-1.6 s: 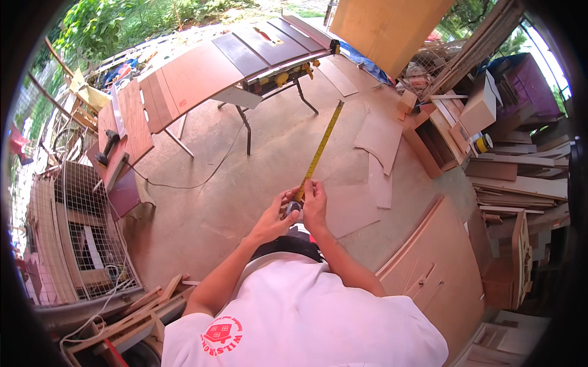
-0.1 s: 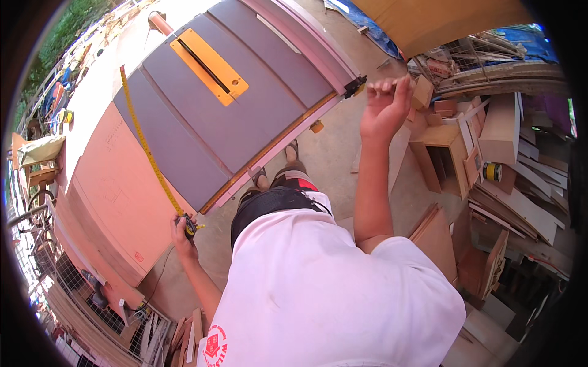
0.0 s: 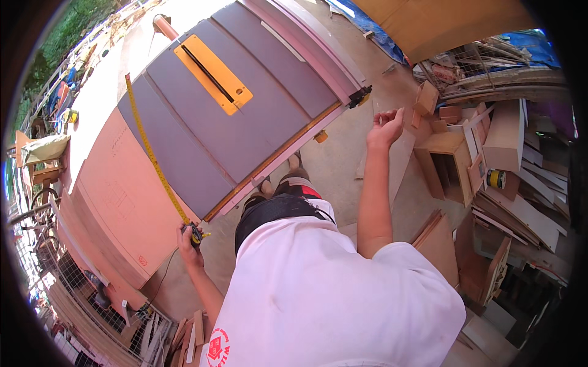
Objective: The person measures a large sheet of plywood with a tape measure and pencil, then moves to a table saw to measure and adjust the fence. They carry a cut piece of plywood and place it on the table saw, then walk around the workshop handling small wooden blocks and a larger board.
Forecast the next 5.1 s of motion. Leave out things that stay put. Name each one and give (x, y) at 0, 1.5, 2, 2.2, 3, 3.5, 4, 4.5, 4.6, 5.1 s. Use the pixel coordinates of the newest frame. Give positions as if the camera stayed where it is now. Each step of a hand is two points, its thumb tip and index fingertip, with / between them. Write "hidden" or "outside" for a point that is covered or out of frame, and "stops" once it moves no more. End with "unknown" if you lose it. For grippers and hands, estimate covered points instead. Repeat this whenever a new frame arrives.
yellow tape measure: (195, 236) (179, 196) (178, 195) (177, 189) (180, 181) (181, 182) (179, 190) (179, 189) (180, 192) (185, 199)
table saw rip fence: (312, 48) (312, 48) (308, 41) (311, 40) (313, 37) (321, 26) (326, 20) (330, 17) (330, 17) (322, 13)
left hand: (187, 228)/(187, 221) (173, 188)/(173, 183) (170, 188)/(170, 181) (169, 180)/(169, 173) (175, 174)/(172, 167) (180, 178)/(177, 173) (179, 184)/(176, 178) (179, 182)/(177, 176) (179, 186)/(177, 179) (185, 192)/(181, 185)
right hand: (401, 109)/(395, 112) (347, 128)/(346, 126) (309, 142)/(314, 143) (309, 146)/(309, 148) (303, 144)/(313, 143) (310, 148)/(319, 143) (316, 144)/(318, 143) (320, 147)/(322, 147) (327, 147)/(335, 148) (339, 37)/(339, 36)

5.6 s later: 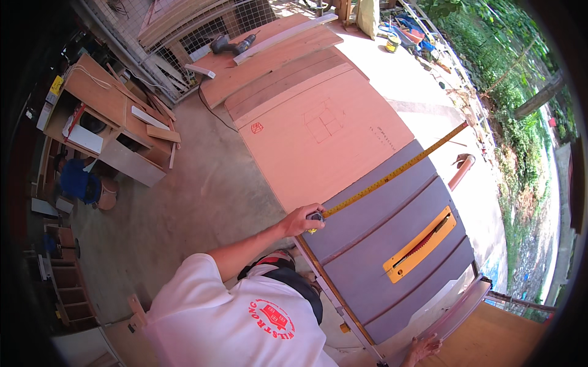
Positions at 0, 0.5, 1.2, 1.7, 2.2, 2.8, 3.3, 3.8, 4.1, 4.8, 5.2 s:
yellow tape measure: (314, 217) (317, 213) (372, 239) (365, 217) (362, 209) (370, 206) (373, 213) (377, 217) (379, 220) stops
table saw rip fence: (450, 323) (450, 323) (450, 323) (450, 323) (450, 323) (440, 333) (445, 331) (442, 333) (445, 334) stops
left hand: (321, 226)/(323, 216) (321, 222)/(325, 215) (372, 252)/(372, 243) (367, 235)/(370, 224) (366, 221)/(362, 210) (374, 215)/(367, 205) (377, 221)/(369, 210) (382, 224)/(377, 208) (385, 227)/(378, 211) stops
right hand: (418, 340)/(439, 335) (418, 335)/(433, 341) (419, 317)/(413, 314) (421, 320)/(418, 319) (413, 325)/(411, 325) (335, 315)/(341, 321) (335, 318)/(336, 317) (334, 314)/(336, 317) (334, 321)/(335, 320) (331, 319)/(332, 316) (330, 314)/(331, 311)

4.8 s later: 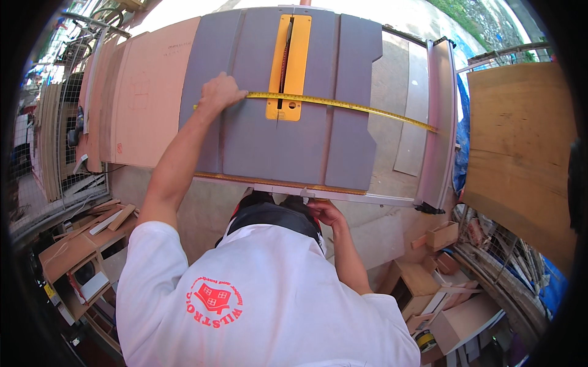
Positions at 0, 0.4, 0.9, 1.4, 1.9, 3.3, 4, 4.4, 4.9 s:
yellow tape measure: (236, 95) (236, 95) (240, 93) (244, 92) (251, 93) (251, 95) (202, 93) stops
left hand: (245, 93)/(229, 88) (246, 92)/(230, 89) (249, 94)/(232, 91) (252, 93)/(237, 94) (259, 94)/(242, 96) (249, 97)/(249, 94) (205, 93)/(203, 92) stops
right hand: (310, 205)/(309, 201) (307, 201)/(310, 198) (302, 199)/(307, 195) (304, 200)/(306, 198) (306, 201)/(306, 197) (396, 118)/(390, 122) (398, 122)/(393, 125) (351, 215)/(363, 216) (312, 202)/(318, 200)

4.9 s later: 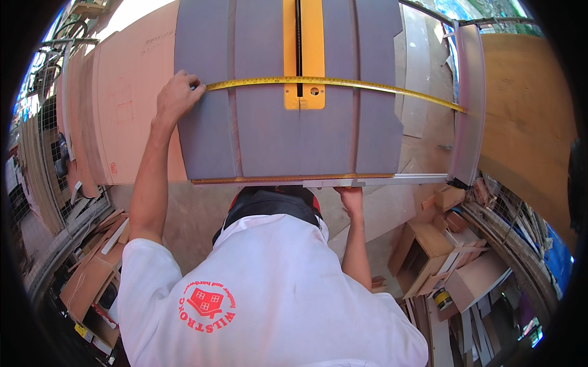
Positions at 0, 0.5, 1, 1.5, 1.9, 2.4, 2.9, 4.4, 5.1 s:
right hand: (335, 184)/(340, 180) (337, 191)/(338, 190) (330, 187)/(336, 182) (330, 189)/(334, 185) (334, 190)/(337, 190) (337, 193)/(338, 193) (336, 192)/(339, 193) (337, 197)/(335, 191) (352, 190)/(348, 184)

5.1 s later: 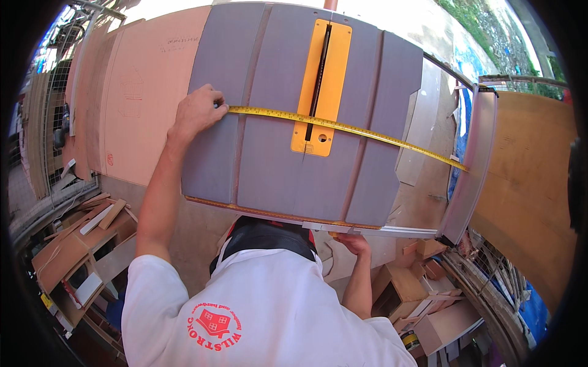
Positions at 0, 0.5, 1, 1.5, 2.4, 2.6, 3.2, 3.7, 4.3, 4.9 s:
yellow tape measure: (218, 107) (214, 103) (207, 106) (205, 92) (194, 244) (195, 263) (169, 286) (155, 288) (169, 308) (195, 321)
left hand: (223, 105)/(219, 104) (222, 104)/(217, 103) (221, 105)/(215, 105) (222, 100)/(215, 95) (195, 255)/(197, 247) (189, 271)/(191, 264) (156, 296)/(155, 289) (147, 305)/(156, 303) (165, 322)/(168, 313) (196, 330)/(193, 326)
right hand: (339, 231)/(336, 224) (372, 206)/(368, 201) (368, 205)/(364, 201) (363, 192)/(360, 187) (388, 181)/(374, 150) (209, 159)/(219, 115) (85, 243)/(91, 235) (145, 298)/(150, 292) (125, 288)/(125, 285) (152, 323)/(153, 320)

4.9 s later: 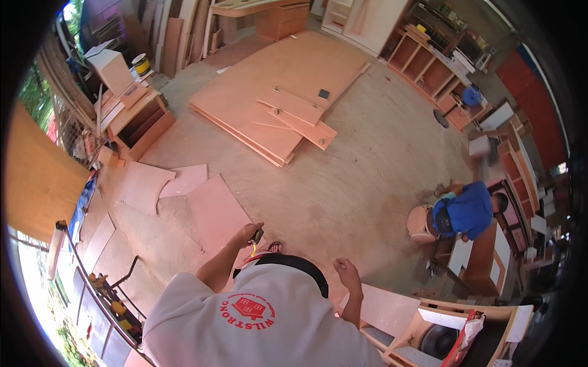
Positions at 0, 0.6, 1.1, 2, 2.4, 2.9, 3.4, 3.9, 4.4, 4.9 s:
yellow tape measure: (256, 236) (252, 222) (269, 195) (406, 205) (429, 279) outside outside outside hidden hidden
left hand: (263, 223)/(261, 233) (259, 207)/(258, 217) (281, 184)/(277, 191) (423, 204)/(417, 209) (445, 260)/(441, 263) (413, 235)/(410, 230) (353, 200)/(347, 199) (389, 197)/(384, 194) (393, 174)/(387, 174) (382, 153)/(376, 157)
right hand: (336, 263)/(339, 261) (345, 216)/(345, 216) (365, 182)/(366, 183) (415, 208)/(413, 216) (440, 278)/(436, 283) outside outside (388, 307)/(384, 306) (402, 259)/(399, 259) (432, 191)/(432, 193)

